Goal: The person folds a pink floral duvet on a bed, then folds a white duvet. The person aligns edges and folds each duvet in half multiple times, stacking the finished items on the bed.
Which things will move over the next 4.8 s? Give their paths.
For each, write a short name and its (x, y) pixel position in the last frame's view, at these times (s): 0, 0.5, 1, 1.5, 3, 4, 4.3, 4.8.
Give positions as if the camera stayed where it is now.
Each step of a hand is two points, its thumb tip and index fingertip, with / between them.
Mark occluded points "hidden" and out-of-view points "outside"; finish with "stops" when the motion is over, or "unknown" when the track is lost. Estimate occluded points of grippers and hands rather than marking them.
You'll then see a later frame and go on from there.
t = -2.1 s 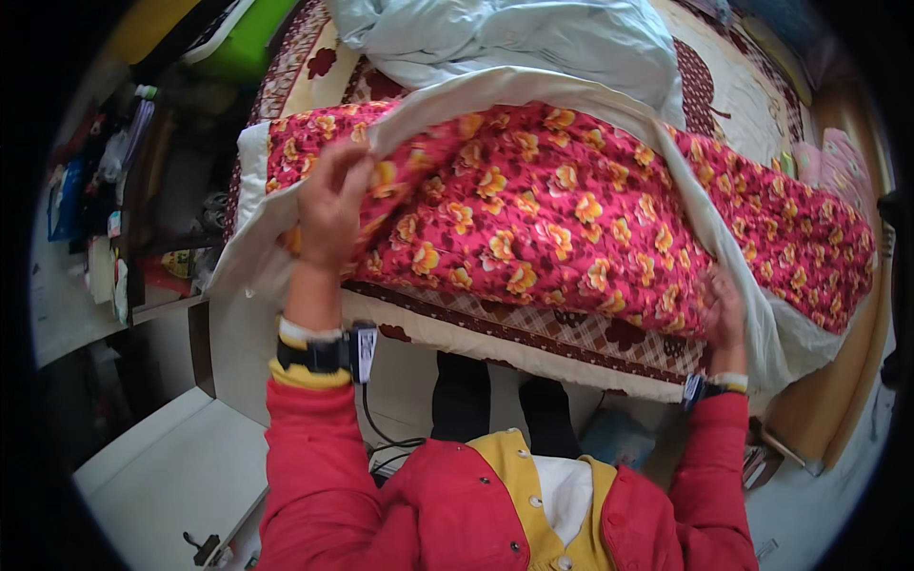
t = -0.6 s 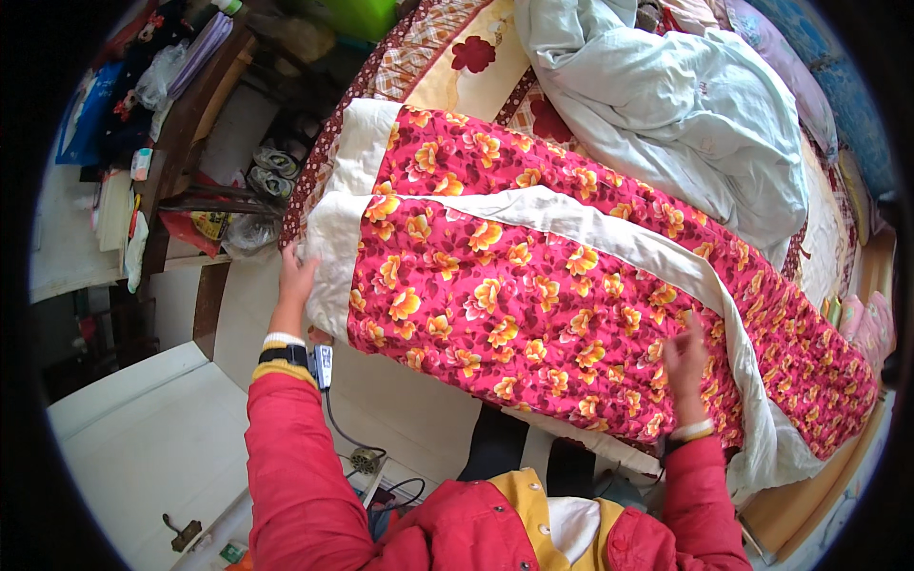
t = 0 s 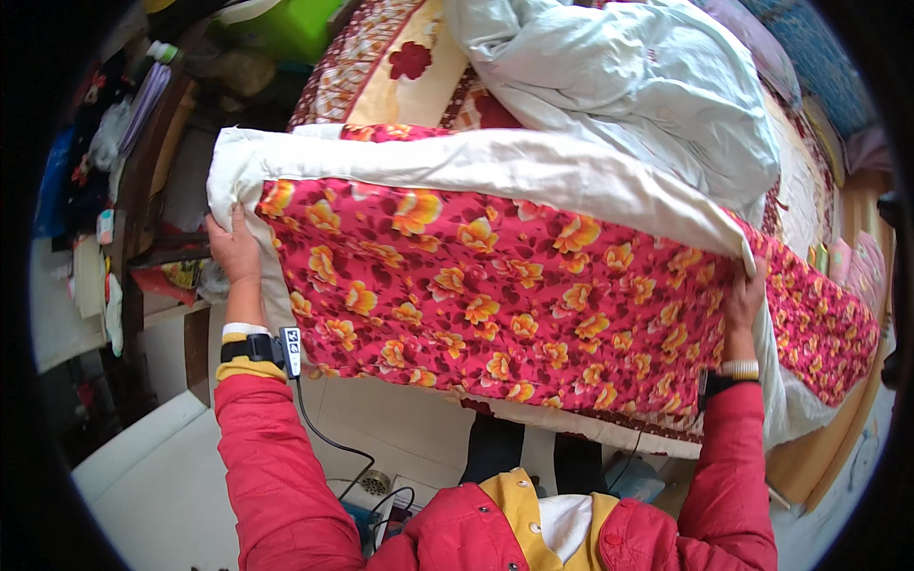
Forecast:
magenta floral duvet with white border: (521, 285) (634, 300) (674, 304) (728, 308) (806, 342) (847, 371) (841, 356) (834, 346)
left hand: (238, 204)/(226, 208) (380, 303)/(369, 272) (420, 310)/(401, 289) (694, 286)/(673, 279) (715, 291)/(701, 273) (850, 368)/(840, 341) (834, 375)/(838, 356) (830, 376)/(834, 364)
right hand: (740, 262)/(741, 263) (662, 332)/(684, 290) (746, 443)/(732, 442) (736, 447)/(734, 462) (871, 355)/(873, 361) (849, 398)/(849, 397) (871, 367)/(866, 370) (854, 356)/(855, 350)

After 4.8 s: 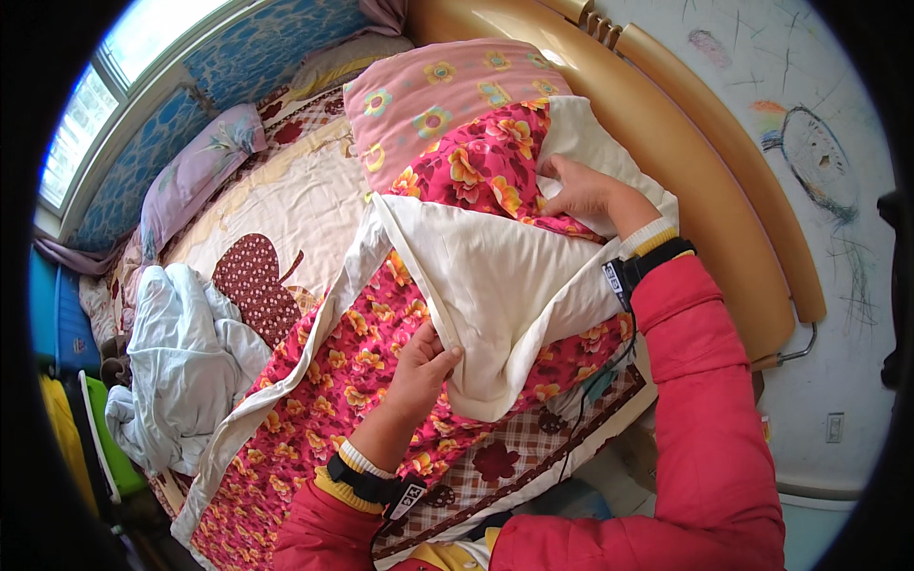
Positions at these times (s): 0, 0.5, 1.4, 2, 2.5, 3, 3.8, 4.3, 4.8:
magenta floral duvet with white border: (400, 328) (387, 336) (422, 366) (393, 388) (341, 424) (317, 463) (333, 448) (319, 448) (326, 438)
left hand: (461, 351)/(462, 315) (461, 336)/(460, 287) (309, 465)/(299, 445) (330, 443)/(332, 435) (297, 435)/(305, 425) (309, 496)/(321, 483) (354, 460)/(334, 442) (322, 460)/(302, 454) (262, 378)/(276, 392)
right hand: (533, 196)/(537, 175) (538, 367)/(522, 278) (657, 258)/(659, 252) (712, 298)/(689, 262) (522, 454)/(485, 399) (418, 492)/(406, 474) (519, 400)/(528, 387) (501, 422)/(535, 388) (437, 477)/(420, 427)

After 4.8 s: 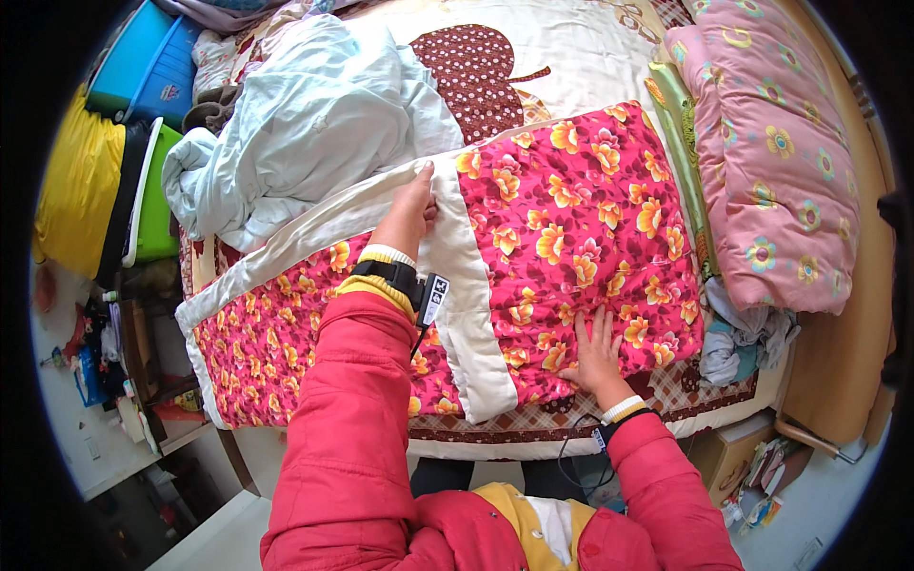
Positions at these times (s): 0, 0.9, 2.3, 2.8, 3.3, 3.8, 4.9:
magenta floral duvet with white border: (471, 271) (453, 281) (295, 337) (287, 336) (396, 298) (429, 292) (438, 298)
left hand: (431, 165)/(436, 189) (446, 331)/(459, 299) (232, 414)/(238, 405) (238, 419)/(229, 395) (371, 433)/(374, 421) (402, 425)/(404, 401) (431, 409)/(435, 360)
right hand: (562, 377)/(582, 313) (554, 368)/(574, 302) (370, 386)/(369, 316) (331, 364)/(350, 330) (370, 375)/(379, 324) (508, 345)/(520, 323) (647, 403)/(649, 346)

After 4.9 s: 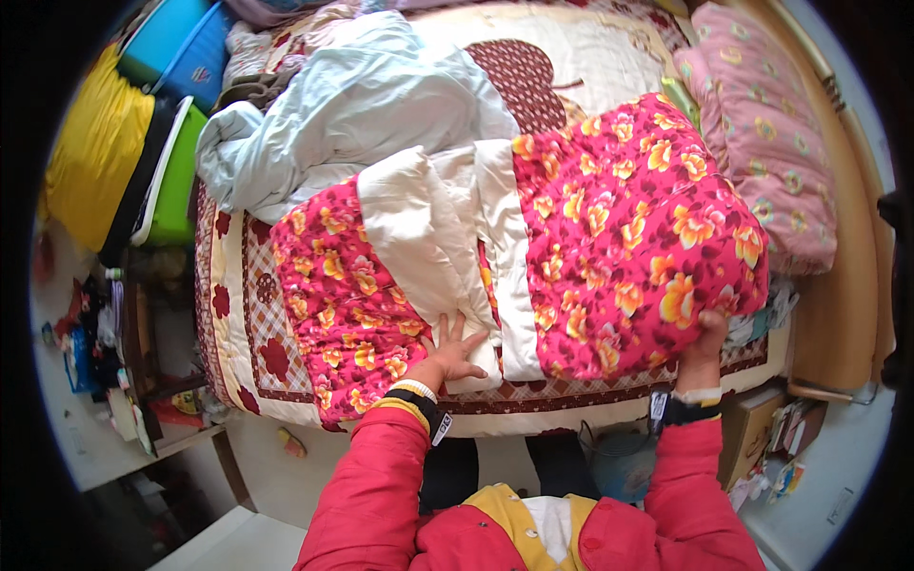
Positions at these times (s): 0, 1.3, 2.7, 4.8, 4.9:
magenta floral duvet with white border: (507, 257) (363, 280) (420, 342) (652, 220) (652, 220)
bundle of gray and teal clothes: (764, 314) (764, 314) (764, 314) (761, 295) (758, 295)
left hand: (484, 381)/(485, 334) (296, 346)/(304, 335) (356, 386)/(361, 366) (669, 236)/(651, 229) (676, 237)/(657, 230)
right hand: (703, 318)/(694, 276) (475, 371)/(526, 329) (553, 370)/(566, 325) (753, 295)/(765, 286) (748, 287)/(763, 278)

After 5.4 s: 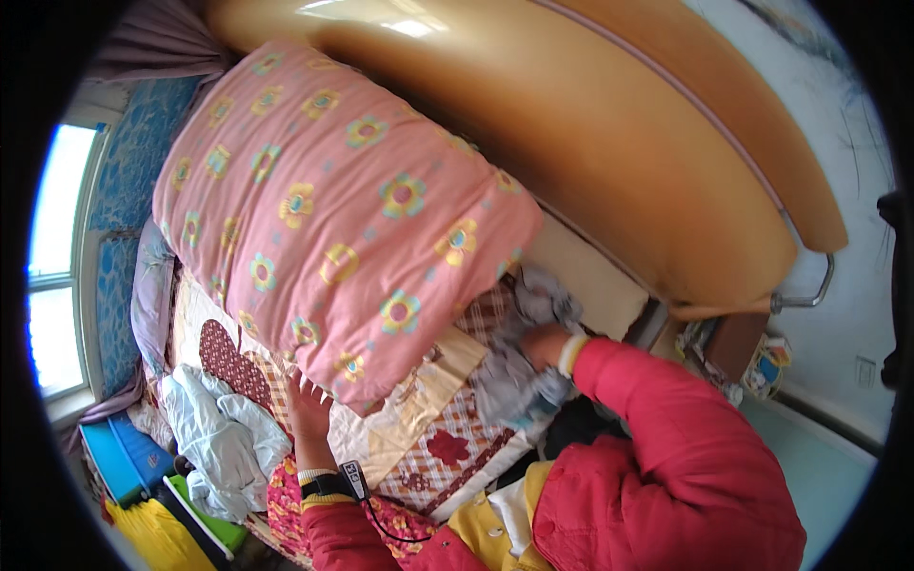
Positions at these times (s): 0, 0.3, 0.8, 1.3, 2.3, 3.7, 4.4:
magenta floral duvet with white border: (307, 514) (307, 514) (307, 514) (307, 514) (307, 514) (330, 569) (337, 516)
folded light pink flowered quilt bundle: (340, 221) (336, 215) (282, 185) (313, 185) (284, 220) (296, 328) (296, 328)
left hand: (288, 379)/(304, 366) (297, 340)/(320, 325) (249, 350)/(265, 334) (333, 322)/(331, 310) (283, 296)/(260, 275) outside/(381, 562) (373, 528)/(364, 516)
right hand: (539, 363)/(534, 351) (517, 240)/(504, 225) (296, 54)/(274, 31) (492, 167)/(497, 137) (413, 241)/(361, 173) (382, 507)/(373, 495) (399, 442)/(395, 424)

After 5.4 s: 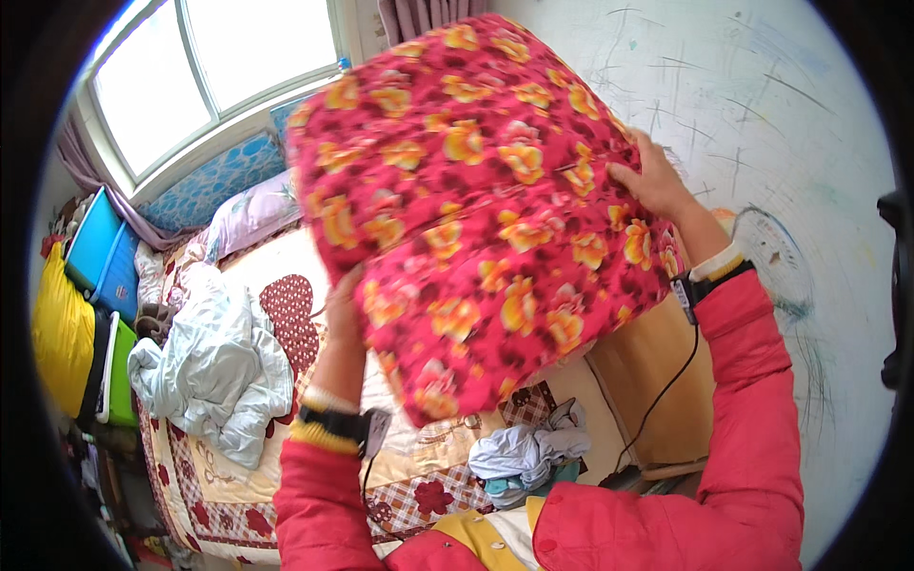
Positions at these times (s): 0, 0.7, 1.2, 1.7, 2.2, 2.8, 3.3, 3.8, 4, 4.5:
magenta floral duvet with white border: (483, 214) (481, 235) (481, 243) (491, 241) stops
pale blue-white duvet: (214, 364) (214, 364) (214, 364) (214, 364) (214, 364) (214, 364) (214, 364) (214, 377) (198, 387) (123, 459)
left hand: (359, 273)/(374, 265) (360, 423)/(363, 425) outside outside outside (175, 531)/(178, 531) (237, 465)/(236, 461) (243, 441)/(245, 438) (242, 472)/(244, 468) (141, 530)/(131, 504)

